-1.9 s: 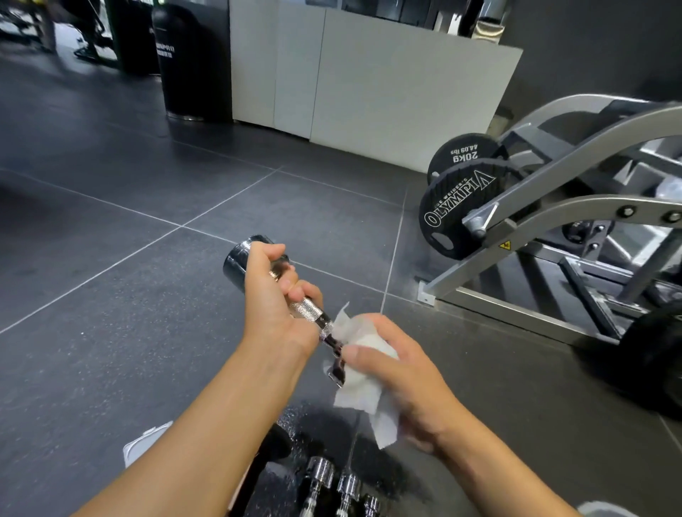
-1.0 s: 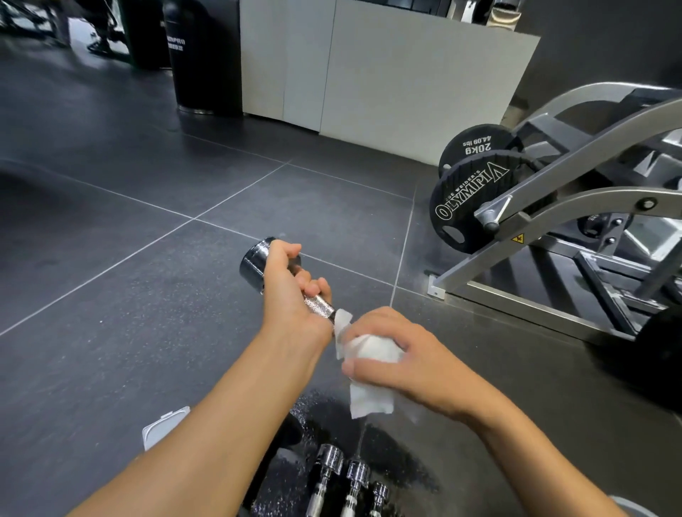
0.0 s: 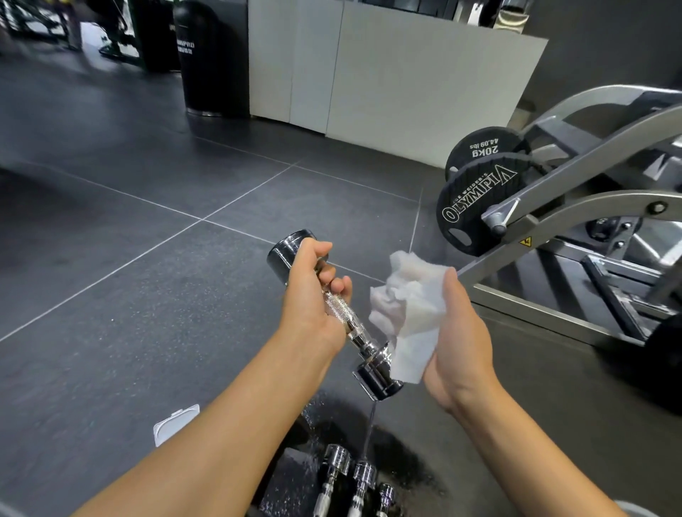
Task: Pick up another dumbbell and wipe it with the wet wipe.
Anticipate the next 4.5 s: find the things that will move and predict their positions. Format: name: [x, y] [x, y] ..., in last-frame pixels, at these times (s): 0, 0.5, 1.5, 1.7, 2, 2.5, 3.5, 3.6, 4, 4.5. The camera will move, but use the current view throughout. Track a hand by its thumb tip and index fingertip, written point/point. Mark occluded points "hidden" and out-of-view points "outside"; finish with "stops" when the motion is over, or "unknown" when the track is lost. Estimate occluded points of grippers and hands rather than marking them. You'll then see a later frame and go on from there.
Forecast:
chrome dumbbell: [337, 311] [376, 334] [381, 344] [379, 345] [391, 352] [380, 360] [389, 369] [389, 372] [399, 364] [404, 349]
white wet wipe: [410, 311] [397, 295] [451, 297] [440, 293] [406, 290] [414, 312] [435, 322] [440, 326] [464, 367] [446, 357]
left hand: [336, 246]/[326, 259] [403, 268]/[403, 265] [442, 329]/[416, 302] [437, 332]/[413, 300] [446, 347]/[436, 320] [439, 349]/[431, 326] [451, 364]/[436, 320] [445, 367]/[443, 321] [463, 376]/[432, 310] [450, 362]/[429, 305]
right hand: [449, 271]/[406, 270] [414, 269]/[381, 257] [445, 278]/[410, 277] [455, 286]/[417, 246] [414, 291]/[401, 302] [404, 318]/[394, 309] [414, 330]/[405, 311] [425, 340]/[413, 310] [436, 292]/[445, 330] [420, 294]/[431, 304]

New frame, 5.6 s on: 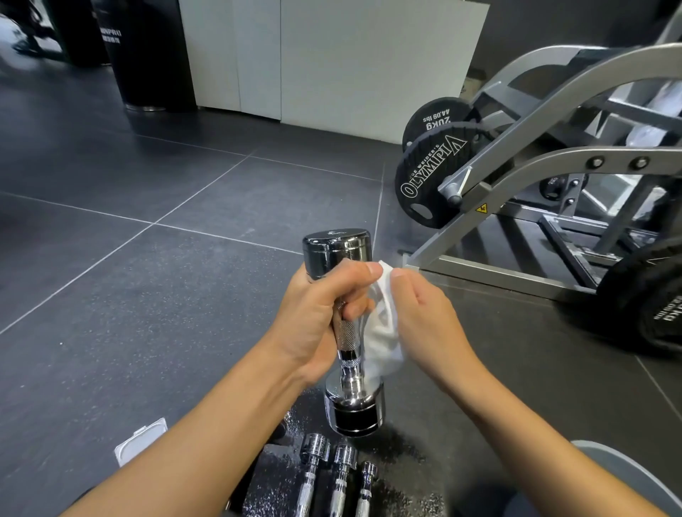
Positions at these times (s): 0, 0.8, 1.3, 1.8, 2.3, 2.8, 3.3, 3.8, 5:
chrome dumbbell: [347, 333] [313, 306] [297, 284] [287, 284] [280, 279] [272, 276] [278, 277] [277, 280] [282, 281]
white wet wipe: [384, 325] [355, 365] [350, 324] [344, 335] [344, 321] [341, 354] [342, 355] [340, 311] [332, 331]
left hand: [378, 274]/[343, 281] [313, 234]/[301, 250] [271, 213]/[262, 240] [257, 214]/[249, 244] [245, 213]/[246, 241] [235, 210]/[238, 238] [242, 213]/[245, 239] [241, 213]/[241, 240] [256, 216]/[250, 246]
right hand: [399, 274]/[400, 307] [339, 353]/[337, 361] [342, 304]/[312, 348] [327, 313]/[311, 344] [324, 320]/[323, 322] [340, 291]/[305, 359] [330, 294]/[297, 348] [321, 315]/[338, 299] [311, 337]/[323, 314]

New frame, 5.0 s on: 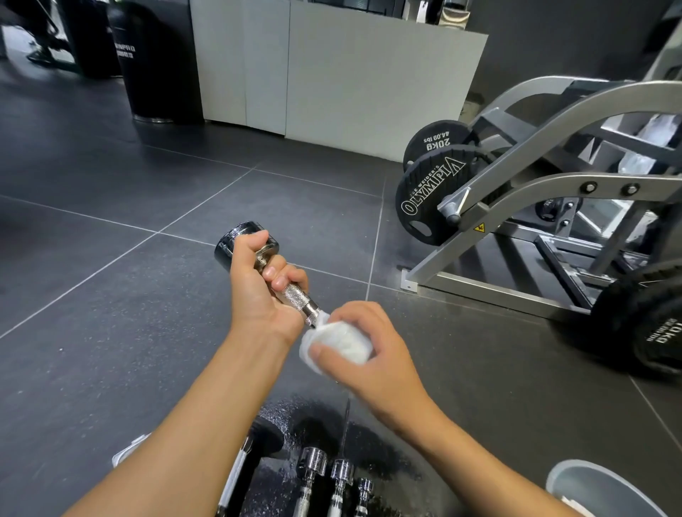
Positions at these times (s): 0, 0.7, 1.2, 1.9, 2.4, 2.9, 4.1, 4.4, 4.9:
chrome dumbbell: [291, 294] [293, 293] [287, 290] [280, 293] [301, 359] [287, 494] [264, 503] [271, 499] [272, 504]
white wet wipe: [338, 343] [337, 342] [335, 340] [350, 393] [361, 387] [376, 393] [356, 402] [358, 401] [365, 396]
left hand: [269, 232]/[262, 260] [267, 232]/[262, 261] [254, 232]/[254, 262] [254, 232]/[250, 258] [308, 301]/[292, 306] [319, 456]/[306, 464] [272, 482]/[263, 466] [281, 468]/[257, 458] [294, 494]/[308, 503]
right hand: [318, 349]/[329, 327] [315, 350]/[329, 323] [322, 358]/[332, 306] [348, 334]/[320, 350] [367, 346]/[367, 362] [378, 353]/[378, 388] [364, 372]/[365, 396] [364, 371]/[367, 393] [372, 369]/[375, 390]

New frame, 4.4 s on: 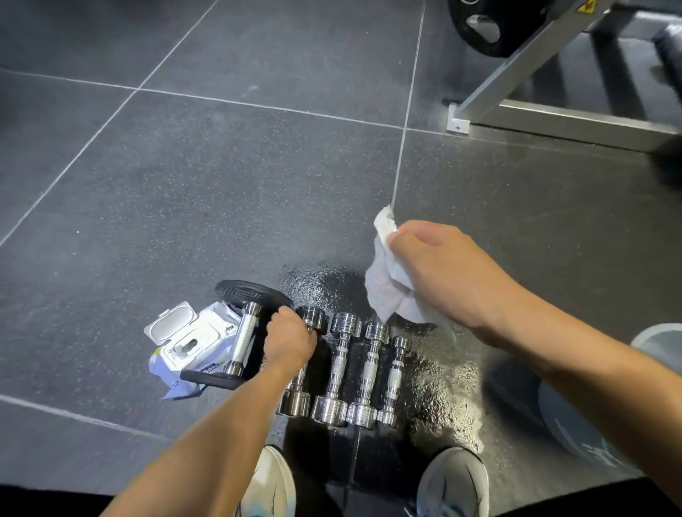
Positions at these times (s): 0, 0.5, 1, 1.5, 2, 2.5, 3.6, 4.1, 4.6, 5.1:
chrome dumbbell: [302, 365] [298, 378] stops
white wet wipe: [390, 275] [400, 269] [413, 207] [352, 127] [373, 81] [370, 110] [392, 303] [359, 217] [385, 272] [345, 174]
chrome dumbbell: [338, 369] [339, 367] [352, 349] hidden hidden [323, 254] [197, 165] [140, 135] hidden hidden
left hand: [313, 332]/[288, 323] [329, 352]/[344, 358] [339, 323]/[360, 338] [351, 209]/[387, 241] [386, 234]/[430, 252] [359, 185]/[397, 198] [287, 67]/[300, 133] [259, 78]/[255, 112] [252, 38]/[209, 90] [276, 50]/[236, 100]
right hand: [398, 235]/[402, 265] [410, 232]/[414, 260] [422, 196]/[439, 226] [407, 112]/[362, 53] [390, 27]/[378, 71] [373, 144]/[409, 196] [402, 227]/[374, 218] [361, 323]/[316, 270] [398, 178]/[335, 190] [367, 257]/[307, 199]

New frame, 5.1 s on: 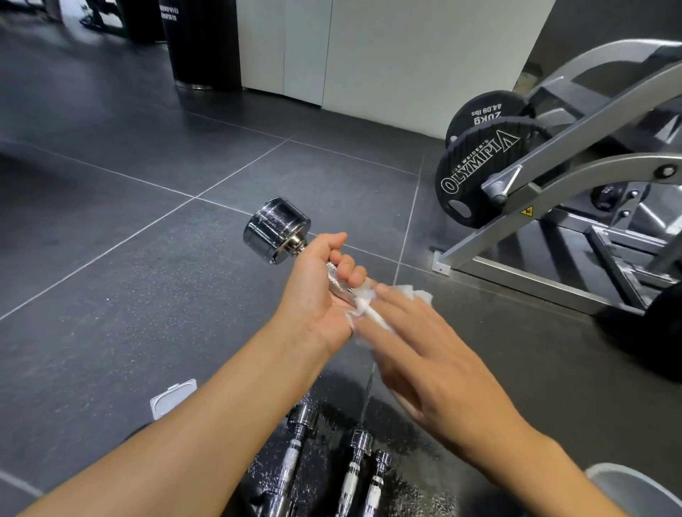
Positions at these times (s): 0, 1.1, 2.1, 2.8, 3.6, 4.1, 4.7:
white wet wipe: [378, 304] [395, 339] [423, 279] [445, 234] [413, 252] [424, 262] [432, 263]
chrome dumbbell: [332, 274] [393, 336] [448, 280] [458, 237] [427, 263] [434, 274] [448, 274]
left hand: [350, 238]/[331, 260] [404, 271]/[412, 301] [446, 358]/[402, 294] [422, 262]/[394, 218] [374, 207]/[376, 267] [396, 221]/[373, 238] [414, 249]/[386, 235]
right hand: [383, 353]/[357, 314] [371, 315]/[380, 317] [426, 243]/[457, 267] [464, 191]/[487, 232] [420, 226]/[439, 246] [423, 241]/[432, 255] [430, 250]/[446, 258]

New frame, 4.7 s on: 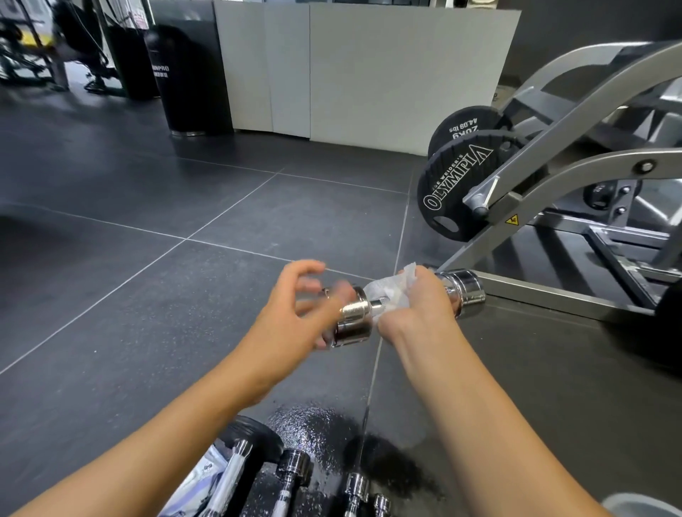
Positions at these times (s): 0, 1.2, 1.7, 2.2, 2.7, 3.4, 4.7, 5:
chrome dumbbell: [401, 303] [393, 293] [399, 287] [396, 288] [391, 289] stops
left hand: [348, 285]/[332, 268] [348, 278]/[333, 269] [373, 360]/[369, 280] [362, 356]/[374, 288] [372, 320]/[345, 280] [373, 359]/[357, 278] [345, 275]/[348, 296] [373, 354]/[354, 284]
right hand: [389, 278]/[402, 285] [397, 255]/[395, 266] [399, 246]/[394, 264] [400, 246]/[396, 261] [405, 246]/[404, 261] [409, 253]/[411, 268] [397, 255]/[398, 271] [397, 257]/[398, 271]

